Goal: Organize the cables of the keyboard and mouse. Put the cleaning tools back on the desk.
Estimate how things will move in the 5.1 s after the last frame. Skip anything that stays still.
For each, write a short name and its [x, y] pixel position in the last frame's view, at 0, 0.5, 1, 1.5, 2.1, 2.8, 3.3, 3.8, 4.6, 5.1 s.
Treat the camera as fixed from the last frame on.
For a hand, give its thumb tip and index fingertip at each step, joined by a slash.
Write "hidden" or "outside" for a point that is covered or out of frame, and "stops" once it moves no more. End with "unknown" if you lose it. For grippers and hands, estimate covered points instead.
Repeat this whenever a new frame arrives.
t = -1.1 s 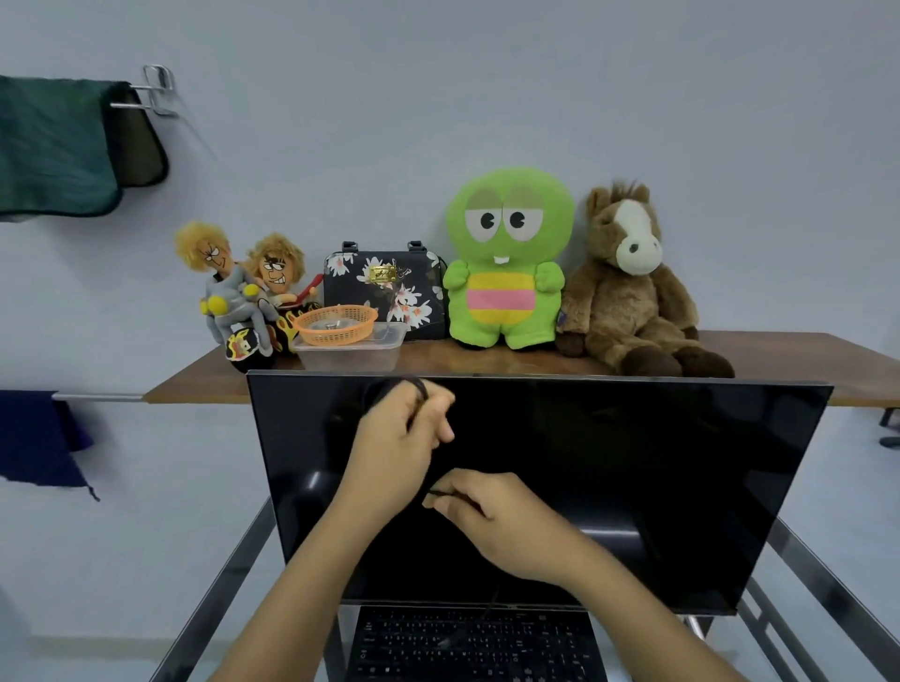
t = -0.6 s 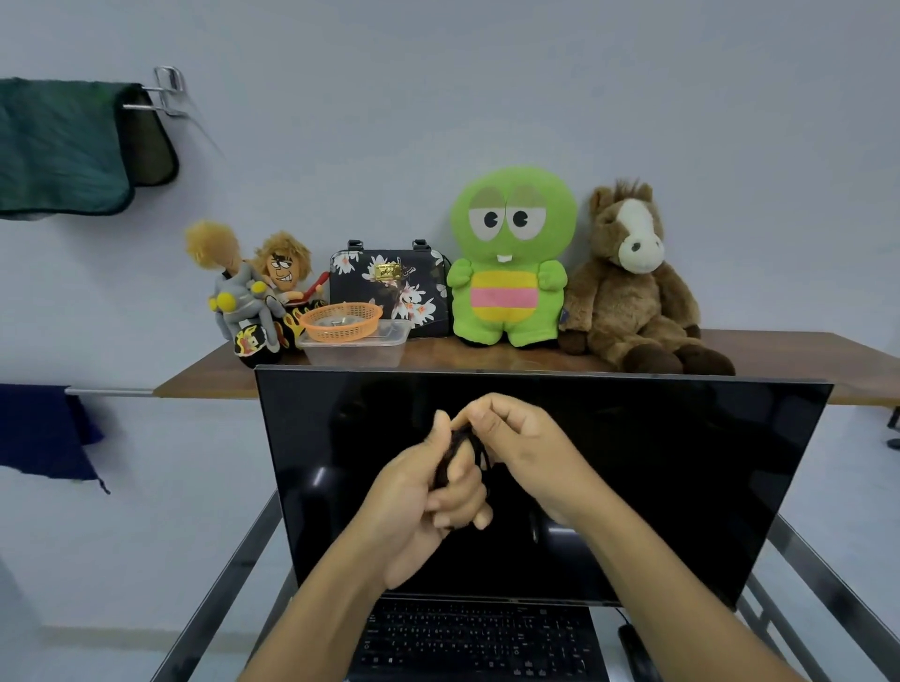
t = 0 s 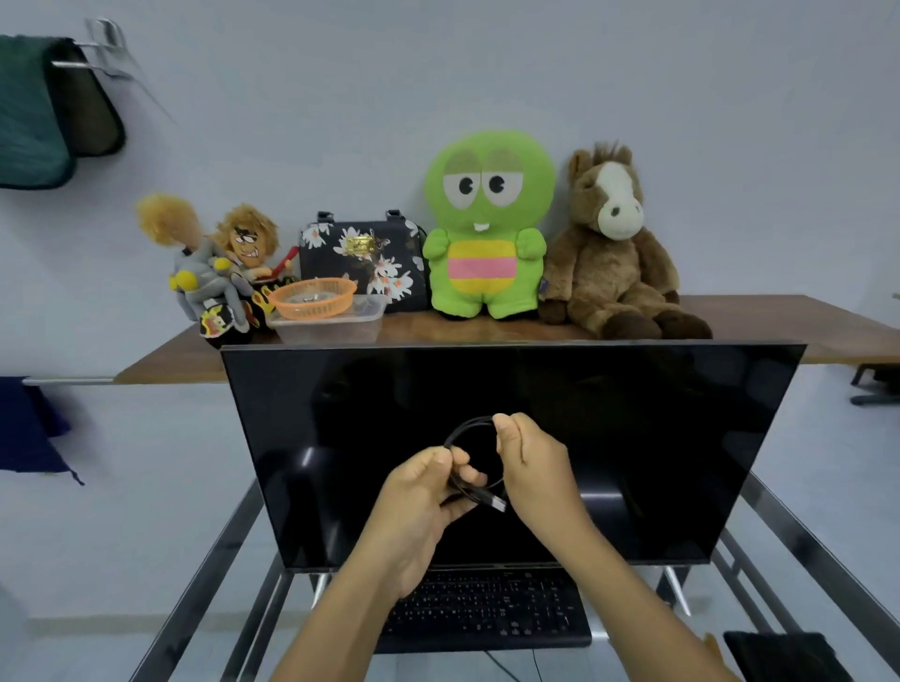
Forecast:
coiled black USB cable: [475, 457] [595, 587] outside outside outside outside outside [645, 681] hidden hidden
small yellow brush with orange bristles: [713, 648] [713, 648] [713, 648] [713, 648] [713, 648] [713, 648] [713, 648] outside outside [785, 327]
black cleaning cloth: [785, 658] [785, 658] [785, 658] [785, 658] [785, 658] [785, 658] [785, 658] outside outside [834, 298]
left hand: [445, 448]/[474, 460] [577, 572]/[589, 590] [633, 657]/[632, 671] [629, 661]/[614, 659] [633, 670]/[617, 660] [633, 675]/[614, 662] [650, 647]/[637, 644] [751, 670]/[716, 659] outside [753, 302]/[765, 318]
right hand: [500, 415]/[502, 455] [627, 549]/[617, 584] [687, 672]/outside [673, 672]/outside [679, 671]/[682, 671] outside/[682, 678] [732, 676]/[731, 665] [829, 672]/[846, 658] outside [853, 260]/[840, 261]

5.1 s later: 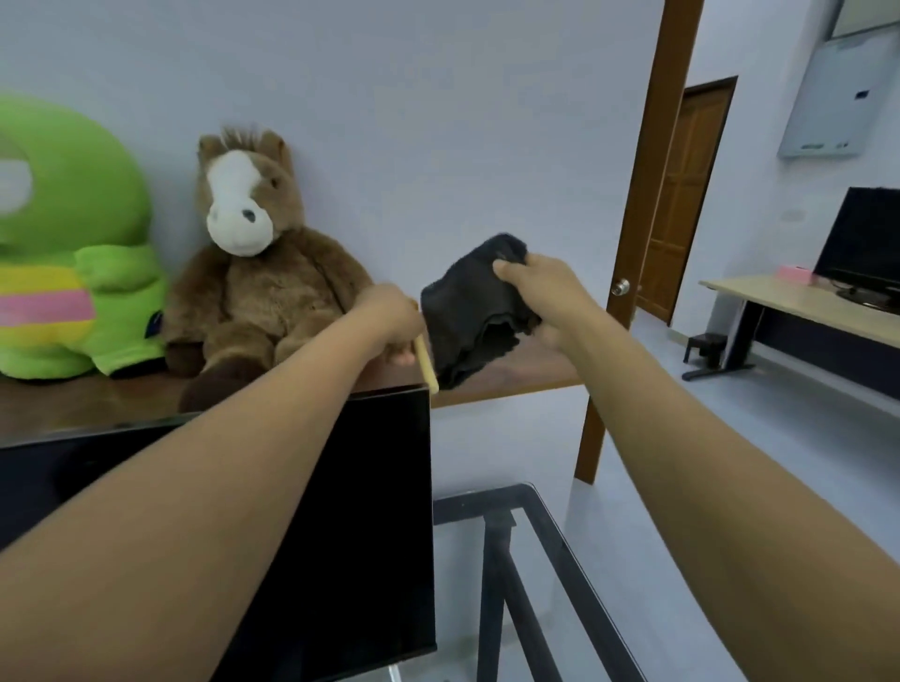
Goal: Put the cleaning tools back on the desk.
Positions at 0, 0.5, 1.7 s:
small yellow brush with orange bristles: [422, 354] [423, 372] [435, 384]
black cleaning cloth: [475, 312] [485, 359] [494, 365]
left hand: [408, 321]/[412, 342] [420, 346]/[413, 357] [471, 343]/[447, 321]
right hand: [498, 263]/[496, 263] [507, 331]/[517, 317] [490, 323]/[497, 312]

